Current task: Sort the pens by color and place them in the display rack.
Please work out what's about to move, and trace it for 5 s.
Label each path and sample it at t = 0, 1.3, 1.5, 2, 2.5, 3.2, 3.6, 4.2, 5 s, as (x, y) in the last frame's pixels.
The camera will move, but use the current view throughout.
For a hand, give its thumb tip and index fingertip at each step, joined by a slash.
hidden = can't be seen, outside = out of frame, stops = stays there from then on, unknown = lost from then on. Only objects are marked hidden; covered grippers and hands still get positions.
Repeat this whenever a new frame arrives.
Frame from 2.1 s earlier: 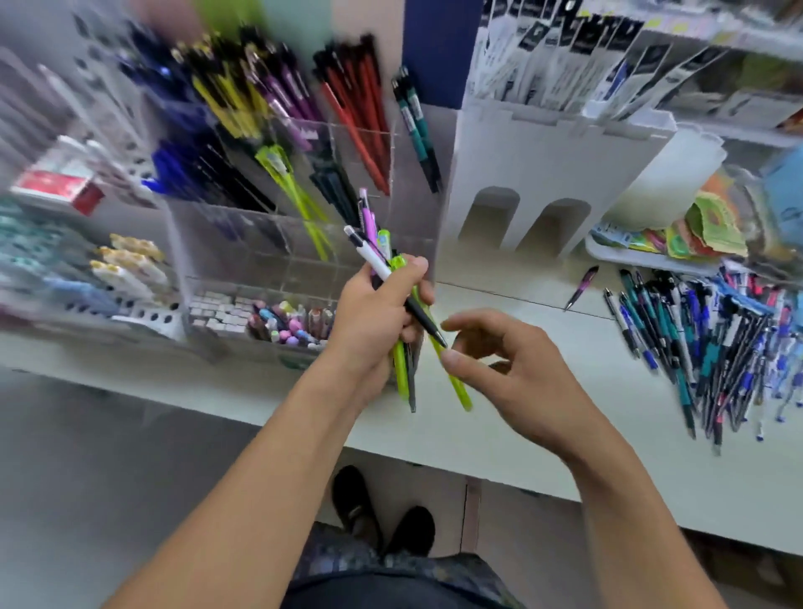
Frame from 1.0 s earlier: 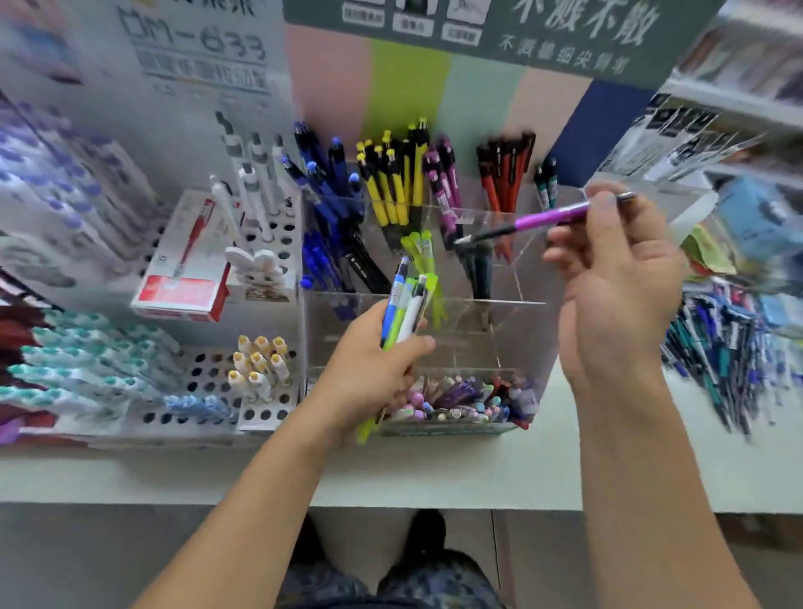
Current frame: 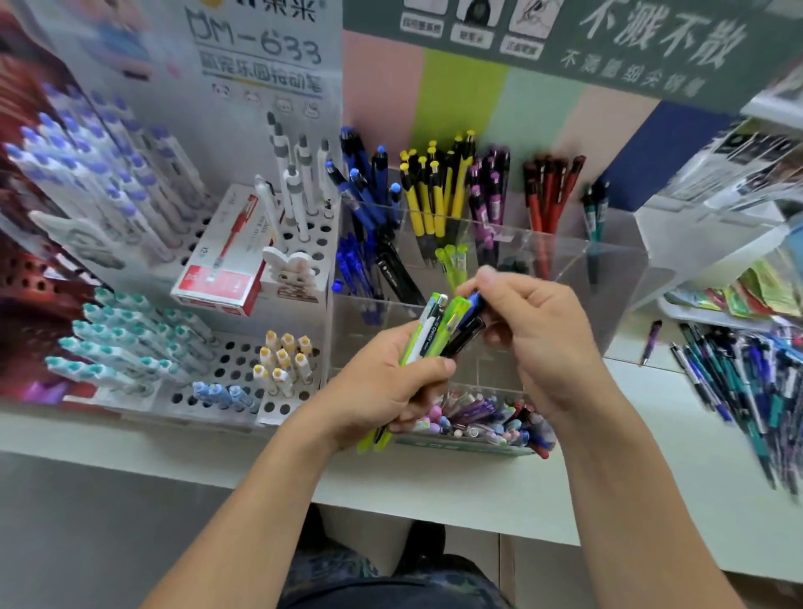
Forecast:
lime green pen: (442, 334) (551, 240) (503, 253) (464, 295) hidden hidden hidden hidden hidden
lime green pen: (415, 342) (412, 336) (413, 323) (421, 312) (435, 337) (419, 336) (417, 303) (480, 329) (457, 299)
white pen with black grip: (427, 339) (403, 320) (400, 322) (405, 321) (427, 336) (448, 319) (521, 225) hidden hidden
slim black pen: (459, 342) (428, 322) (430, 312) (433, 318) (563, 274) hidden hidden hidden hidden
left hand: (450, 366)/(444, 362) (433, 295)/(441, 309) (436, 314)/(438, 319) (433, 310)/(434, 319) (433, 286)/(473, 314) (451, 321)/(442, 320) (427, 263)/(438, 268) (497, 304)/(500, 296) (420, 309)/(429, 297)
right hand: (482, 272)/(460, 297) (623, 196)/(628, 204) (539, 210)/(540, 205) (469, 253)/(474, 255) (578, 241)/(572, 239) (453, 297)/(450, 307) (579, 213)/(579, 193) (558, 299)/(562, 283) (461, 283)/(460, 270)

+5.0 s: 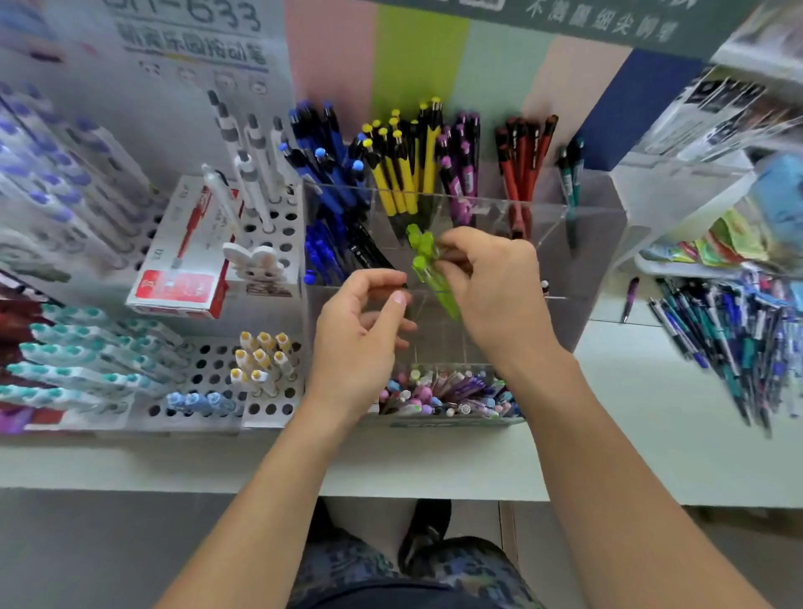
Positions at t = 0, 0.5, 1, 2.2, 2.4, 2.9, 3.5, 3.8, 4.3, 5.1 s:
purple pen with black grip: (629, 300) (629, 300) (630, 287) (660, 327) (657, 328) (665, 331) (617, 282) (580, 277) (571, 234) (552, 139)
teal and black pens: hidden hidden hidden (679, 336) (677, 338) (697, 362) (646, 327) (598, 341) (582, 393) (377, 288)
clear blue pen: hidden hidden (723, 342) (701, 388) (706, 392) (731, 412) (675, 380) (602, 370) (580, 433) (353, 326)
white pen with black grip: hidden hidden (670, 335) (676, 348) (675, 351) (695, 369) (635, 352) (580, 359) (561, 407) (347, 295)
left hand: (397, 292)/(406, 278) (731, 353)/(726, 356) (692, 312)/(628, 300) (693, 353)/(699, 352) (697, 346)/(694, 353) (742, 335)/(705, 355) (683, 328)/(693, 366) (626, 356)/(623, 380) (619, 419)/(608, 435) (407, 311)/(405, 307)
right hand: (438, 260)/(436, 246) (734, 313)/(725, 327) (746, 335)/(752, 348) (699, 350)/(694, 354) (663, 327)/(675, 340) (718, 401)/(747, 420) (704, 371)/(644, 359) (762, 346)/(704, 320) (638, 346)/(578, 328) (595, 123)/(583, 110)

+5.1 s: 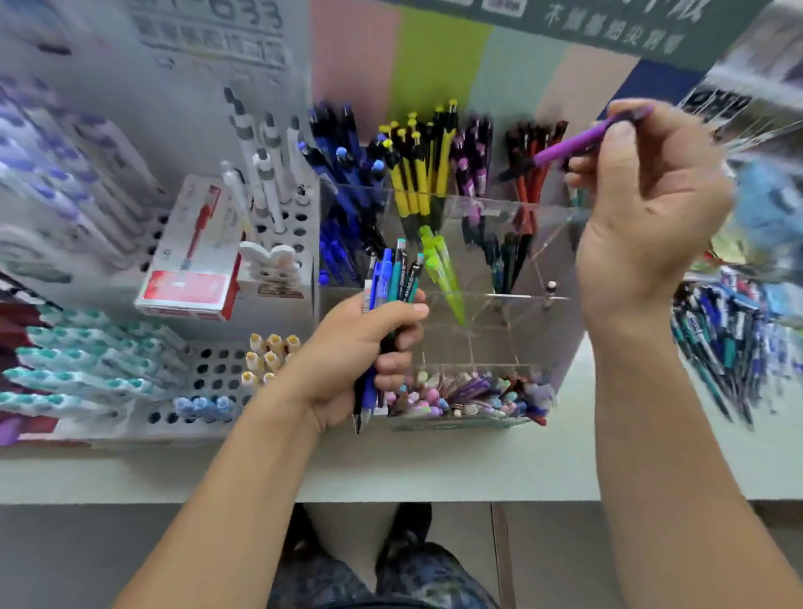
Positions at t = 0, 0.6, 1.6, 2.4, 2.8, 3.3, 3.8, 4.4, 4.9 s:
teal and black pens: (397, 289) (417, 315) (769, 135) (587, 207) stops
clear blue pen: (374, 326) (388, 343) (462, 294) (439, 311) (425, 257) (360, 236) hidden hidden hidden
slim black pen: (413, 283) hidden (475, 276) (385, 292) (338, 300) (333, 311) (328, 323) (571, 262) (516, 255)
white pen with black grip: (368, 295) (377, 317) (448, 293) (424, 316) (332, 335) (307, 304) (318, 344) (449, 308) (448, 333)
left hand: (428, 311)/(425, 307) (441, 312)/(453, 314) (501, 296)/(491, 310) (459, 315)/(445, 319) (383, 303)/(364, 310) (335, 290)/(337, 262) (334, 301)/(363, 314) (473, 295)/(485, 317) (454, 305)/(478, 307)
right hand: (616, 131)/(604, 119) (430, 262)/(432, 291) outside/(802, 112) (458, 287)/(466, 291) (441, 245)/(430, 240) (367, 232)/(356, 206) (357, 228)/(355, 250) (612, 235)/(612, 237) (515, 251)/(521, 247)

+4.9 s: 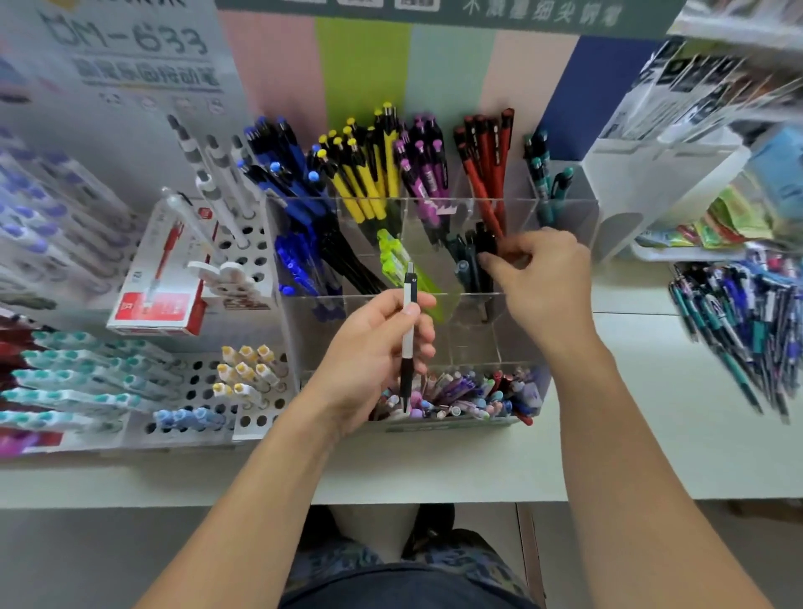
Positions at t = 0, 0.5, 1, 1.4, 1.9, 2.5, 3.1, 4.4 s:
white pen with black grip: (408, 337) (578, 237) (535, 276) (550, 282) hidden hidden hidden hidden
purple pen with black grip: hidden hidden hidden hidden (703, 299) (701, 288) (685, 287) (418, 396)
teal and black pens: hidden hidden hidden hidden hidden hidden (689, 350) (470, 459)
teal and black pens: hidden hidden hidden hidden hidden hidden (674, 309) (410, 414)
white pen with blue clip: hidden hidden hidden hidden hidden hidden (683, 307) (475, 452)
left hand: (413, 308)/(437, 308) (453, 312)/(447, 300) (512, 324)/(522, 326) (719, 354)/(720, 358) (716, 325)/(672, 324) (715, 313)/(686, 306) (683, 315)/(683, 318) (457, 378)/(449, 396)
right hand: (483, 247)/(491, 242) (599, 215)/(583, 229) (548, 264)/(539, 269) (738, 332)/(723, 343) (746, 387)/(772, 382) (773, 339)/(768, 345) (719, 378)/(709, 383) (587, 465)/(536, 397)

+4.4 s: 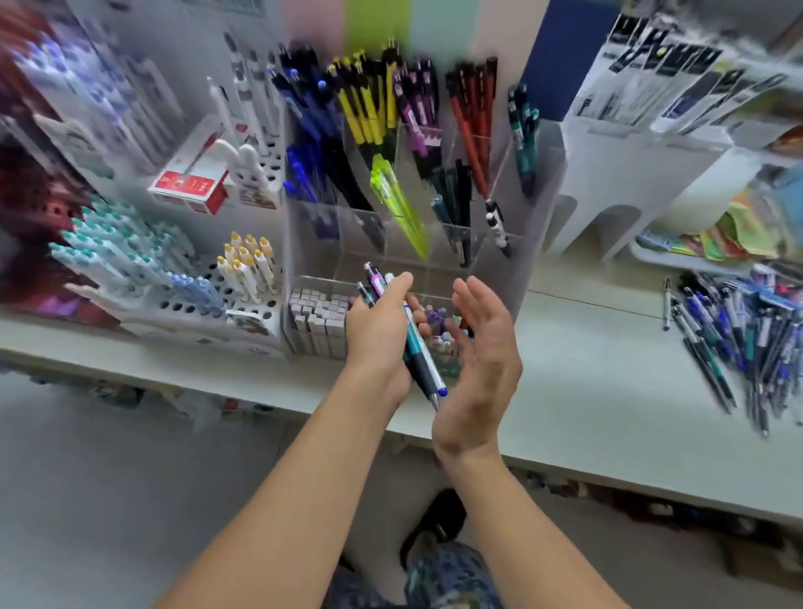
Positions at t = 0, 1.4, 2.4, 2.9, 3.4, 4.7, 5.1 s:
purple pen with black grip: (379, 286) (436, 106) hidden hidden hidden hidden hidden
teal and black pens: (412, 342) (372, 172) (456, 143) (577, 57) (525, 110) hidden hidden
teal and black pens: (370, 301) (355, 200) (418, 191) (402, 206) (399, 222) (568, 88) (518, 115)
white pen with blue clip: (420, 345) (374, 214) (428, 214) (414, 220) (409, 230) (421, 199) (408, 184)
left hand: (416, 279)/(406, 293) (403, 185)/(416, 168) (461, 202)/(447, 186) (443, 172)/(459, 170) (438, 202)/(426, 181) (431, 164)/(449, 154) (422, 151)/(419, 142)
right hand: (492, 323)/(470, 283) (435, 81)/(437, 72) (463, 138)/(456, 137) (573, 43)/(585, 49) (568, 45)/(575, 60) (567, 54)/(595, 33) (521, 92)/(518, 115)

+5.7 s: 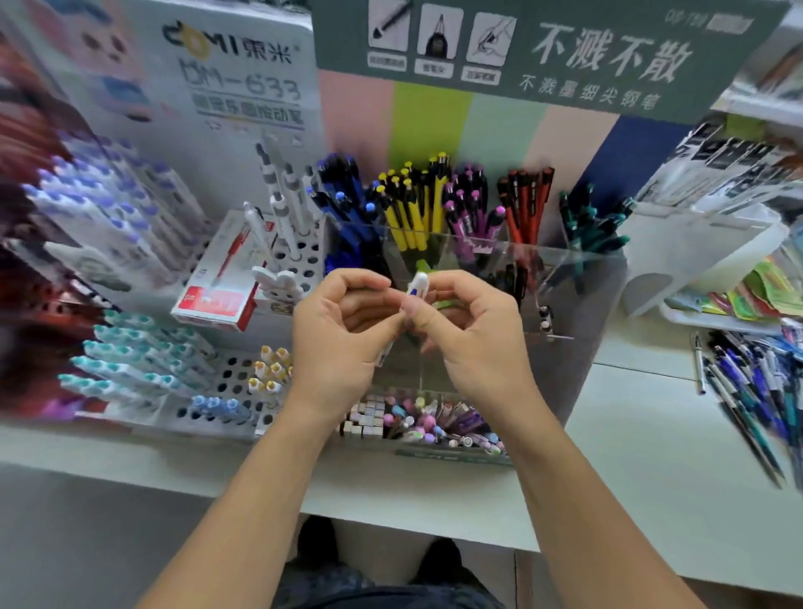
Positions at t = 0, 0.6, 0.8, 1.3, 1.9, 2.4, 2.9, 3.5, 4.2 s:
white pen with blue clip: (404, 314) (325, 357) hidden hidden hidden hidden hidden hidden (438, 430)
bunch of teal, black and white pens: hidden hidden hidden outside (713, 381) (730, 400) (708, 398) (775, 462) (593, 494)
left hand: (413, 318)/(389, 285) (300, 356)/(299, 354) (334, 351)/(336, 350) (754, 437)/(749, 436) (718, 370)/(689, 365) (746, 386)/(740, 395) (719, 389)/(702, 383) (773, 465)/(772, 449) (613, 457)/(618, 467)
right hand: (406, 301)/(407, 294) (338, 360)/(346, 364) (362, 359)/(362, 344) (759, 420)/(751, 427) (758, 418)/(759, 422) (799, 426)/(797, 429) outside (772, 388)/(751, 369) (688, 449)/(625, 430)

